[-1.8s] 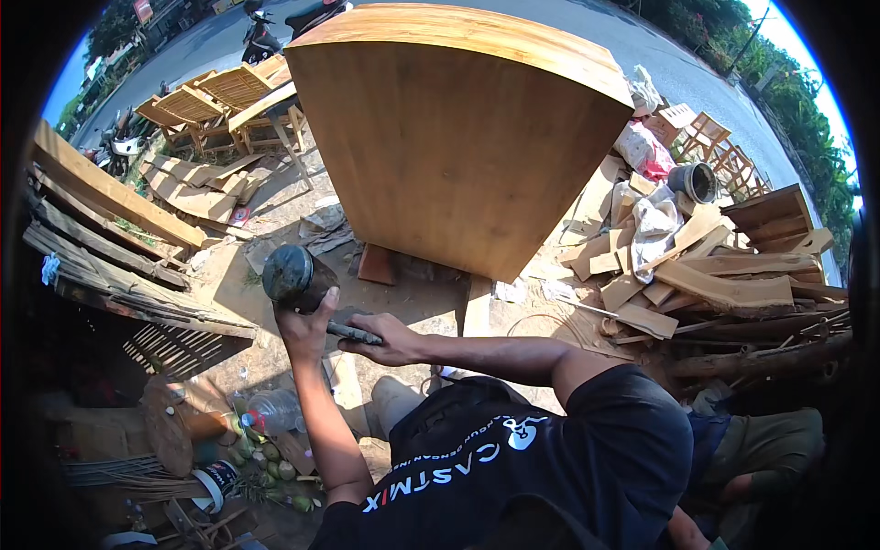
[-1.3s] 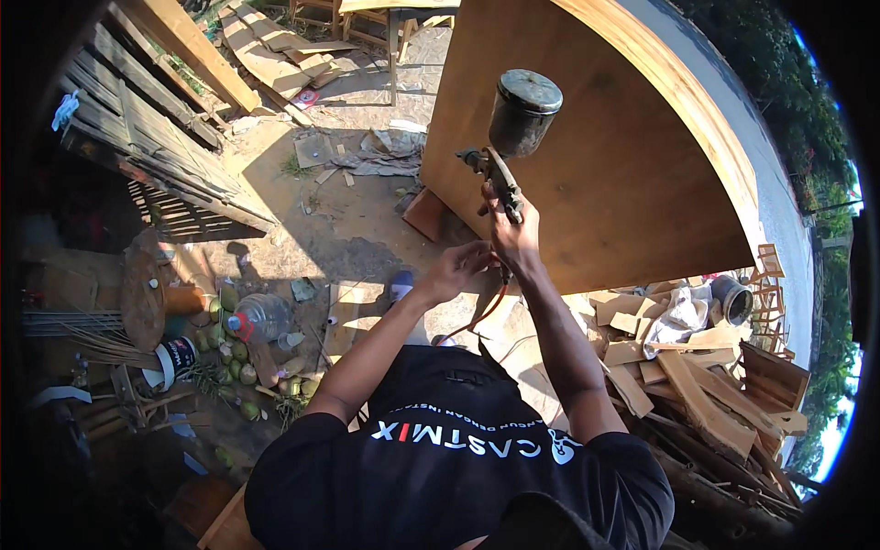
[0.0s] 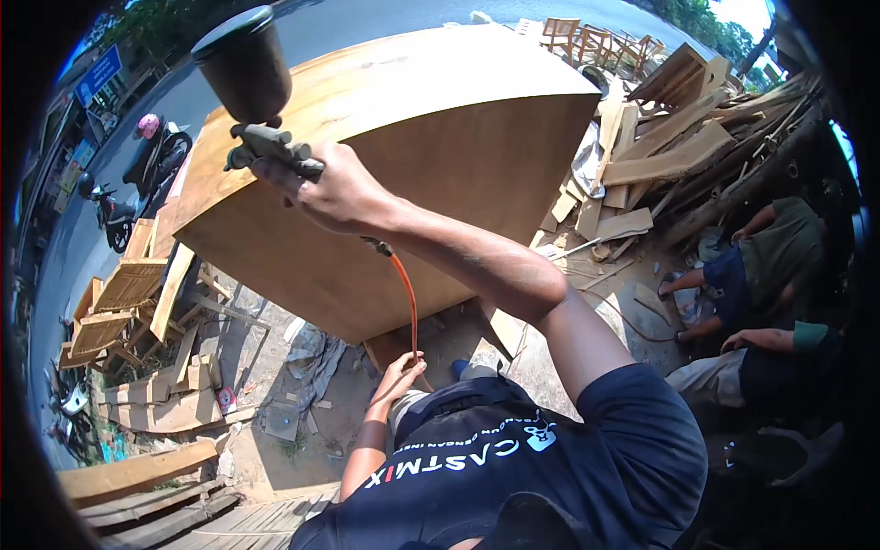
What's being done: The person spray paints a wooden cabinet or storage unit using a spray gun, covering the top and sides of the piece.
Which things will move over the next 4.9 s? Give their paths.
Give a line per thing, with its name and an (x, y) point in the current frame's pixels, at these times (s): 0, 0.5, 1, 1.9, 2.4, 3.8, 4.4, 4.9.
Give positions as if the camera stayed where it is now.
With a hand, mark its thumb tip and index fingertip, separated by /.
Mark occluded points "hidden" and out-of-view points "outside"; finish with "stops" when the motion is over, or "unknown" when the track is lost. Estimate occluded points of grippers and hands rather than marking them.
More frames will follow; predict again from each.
metal spray gun with paint cup: (261, 113) (267, 213) (181, 137) (235, 52) outside outside (286, 16) (222, 52)
orange air hose: (410, 296) (314, 363) (274, 308) (335, 203) (484, 168) (569, 117) (429, 114) (367, 138)
left hand: (424, 365)/(420, 353) (342, 397)/(346, 394) (328, 372)/(331, 365) (329, 429)/(330, 432) (341, 430)/(341, 437) (371, 406)/(369, 413) (353, 407)/(353, 418) (358, 415)/(360, 417)
right hand: (265, 176)/(293, 192) (267, 268)/(277, 271) (174, 173)/(205, 180) (217, 76)/(257, 78) (373, 12)/(406, 25) outside/(500, 7) (279, 27)/(311, 35) (215, 61)/(234, 63)

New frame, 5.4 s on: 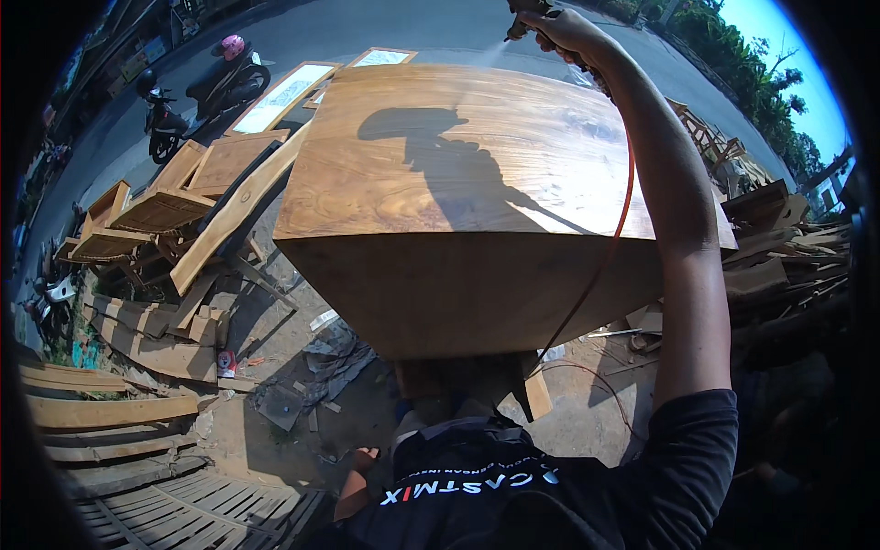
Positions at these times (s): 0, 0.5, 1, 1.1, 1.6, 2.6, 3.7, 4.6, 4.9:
metal spray gun with paint cup: (533, 11) (655, 68) (695, 92) (697, 92) (713, 115) (592, 312) (278, 359) (301, 340) (279, 336)
orange air hose: (620, 227) (667, 248) (663, 272) (661, 273) (674, 274) (539, 425) (583, 453) (459, 429) (488, 444)
left hand: (383, 453)/(375, 449) (385, 444)/(383, 450) (386, 454)/(385, 459) (388, 452)/(386, 457) (392, 445)/(389, 451) (542, 390)/(551, 382) (343, 427)/(344, 409) (319, 410)/(324, 411) (306, 402)/(308, 406)
right hand: (526, 20)/(529, 38) (644, 71)/(647, 92) (678, 93)/(684, 111) (680, 94)/(689, 109) (708, 123)/(707, 145) (563, 358)/(550, 354) (295, 422)/(304, 417) (280, 383)/(291, 385) (262, 381)/(271, 373)

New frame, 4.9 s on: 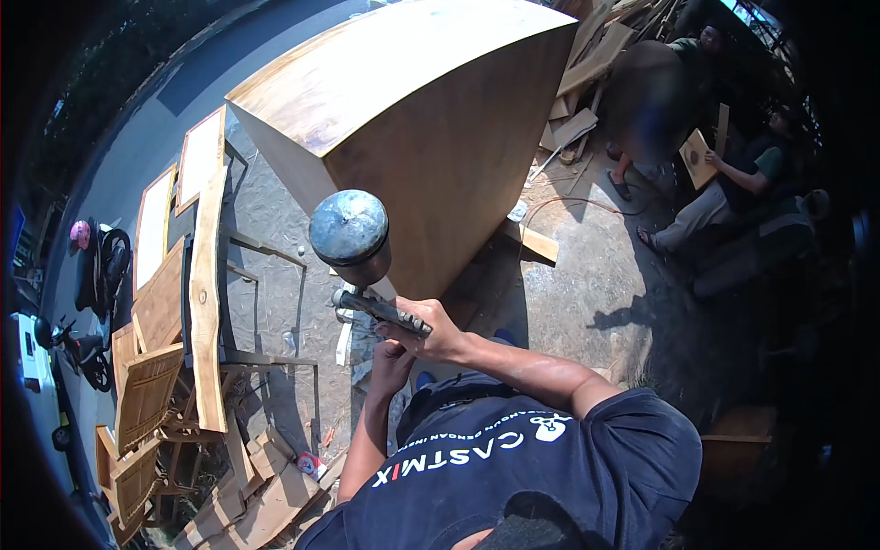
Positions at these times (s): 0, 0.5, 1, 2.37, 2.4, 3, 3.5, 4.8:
metal spray gun with paint cup: (363, 275) (390, 267) (376, 275) (366, 312) (366, 308) (400, 291) (395, 296) (403, 305)
orange air hose: (571, 201) (560, 203) (444, 371) (503, 229) (501, 231) (448, 392) (377, 410) (376, 415)
left hand: (419, 346)/(423, 348) (432, 350)/(435, 348) (424, 352)/(428, 343) (422, 373)/(424, 359) (429, 371)/(431, 357) (439, 366)/(443, 355) (390, 379)/(405, 375) (322, 414)/(325, 406)
right hand: (381, 333)/(383, 318) (401, 325)/(403, 321) (387, 331)/(387, 326) (385, 356)/(383, 348) (384, 355)/(383, 348) (401, 338)/(406, 337) (358, 336)/(375, 332) (372, 332)/(383, 346)

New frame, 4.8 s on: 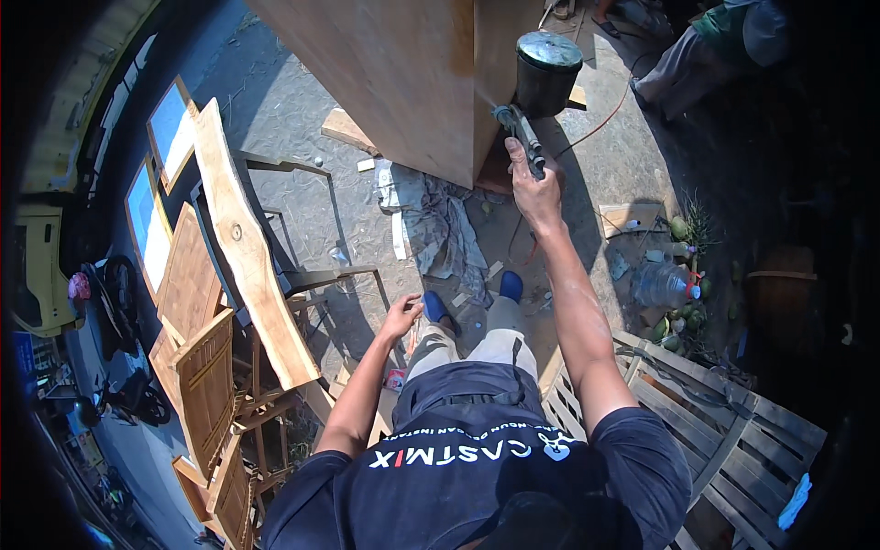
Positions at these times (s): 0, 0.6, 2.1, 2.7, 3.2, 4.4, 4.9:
metal spray gun with paint cup: (532, 110) (503, 180) (532, 120) outside (482, 120) (478, 204) (476, 207)
orange air hose: (531, 250) (529, 173) (506, 224) (488, 213) (455, 253) (443, 278) (451, 285)
left hand: (422, 305)/(419, 296) (452, 379)/(430, 359) (440, 397)/(422, 378) (431, 401)/(417, 381) (427, 406)/(410, 383) (406, 405)/(391, 383) (407, 406)/(393, 384)
right hand: (506, 147)/(512, 168) (491, 200)/(494, 203) (507, 157)/(520, 167) (450, 15)/(497, 29) (451, 150)/(467, 158) (462, 213)/(469, 216) (462, 218)/(467, 223)

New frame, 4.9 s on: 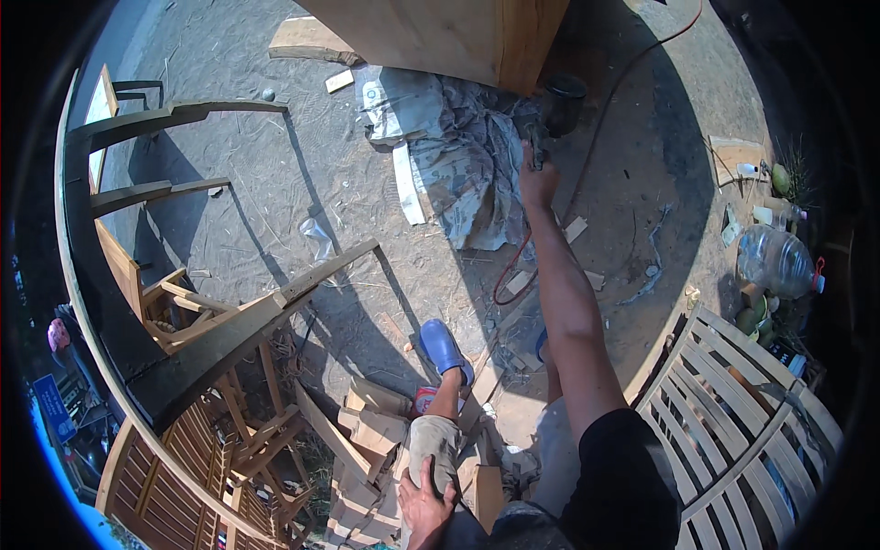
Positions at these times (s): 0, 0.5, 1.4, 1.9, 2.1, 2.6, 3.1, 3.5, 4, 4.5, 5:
metal spray gun with paint cup: (547, 124) (566, 44) hidden hidden hidden (584, 14) (524, 108) (527, 86) hidden hidden hidden
orange air hose: (512, 267) (542, 290) hidden hidden hidden (541, 265) (484, 254) (516, 279) (646, 424) hidden hidden
left hand: (452, 486)/(425, 456) (453, 479)/(431, 450) (465, 467)/(443, 437) (465, 467)/(443, 436) (468, 470)/(445, 438) (458, 465)/(433, 439) (446, 469)/(421, 444) (446, 466)/(420, 441) (451, 459)/(427, 433) (445, 468)/(420, 437) (449, 466)/(424, 434)
right hand: (524, 143)/(531, 153) (527, 87)/(542, 98) unknown

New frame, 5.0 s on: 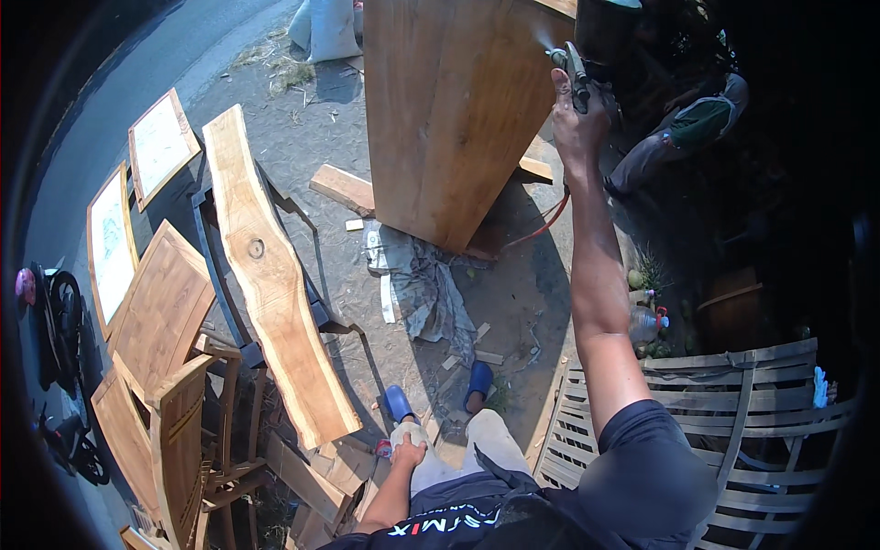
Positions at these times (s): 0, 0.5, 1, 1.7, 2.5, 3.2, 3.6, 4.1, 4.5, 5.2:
metal spray gun with paint cup: (588, 55) (508, 174) (460, 236) (446, 249) (499, 143) (557, 0) (529, 74) (477, 195) (449, 244) (448, 265)
orange air hose: (553, 220) (486, 281) (445, 318) (436, 329) (488, 273) (530, 176) (506, 227) (465, 291) (436, 322) (467, 304)
left hand: (427, 443)/(405, 432) (431, 457)/(407, 438) (421, 453)/(395, 435) (417, 455)/(393, 438) (424, 452)/(402, 438) (428, 446)/(408, 432) (428, 448)/(407, 434) (425, 456)/(404, 442) (422, 453)/(399, 439) (439, 329)/(441, 326)
right hand: (555, 72)/(564, 96) (486, 193)/(491, 206) (446, 252)/(450, 256) (434, 264)/(438, 269) (475, 169)/(486, 183) (517, 21)/(533, 43) (499, 98)/(509, 119) (458, 217)/(464, 227) (436, 258)/(440, 262) (438, 283)/(439, 285)

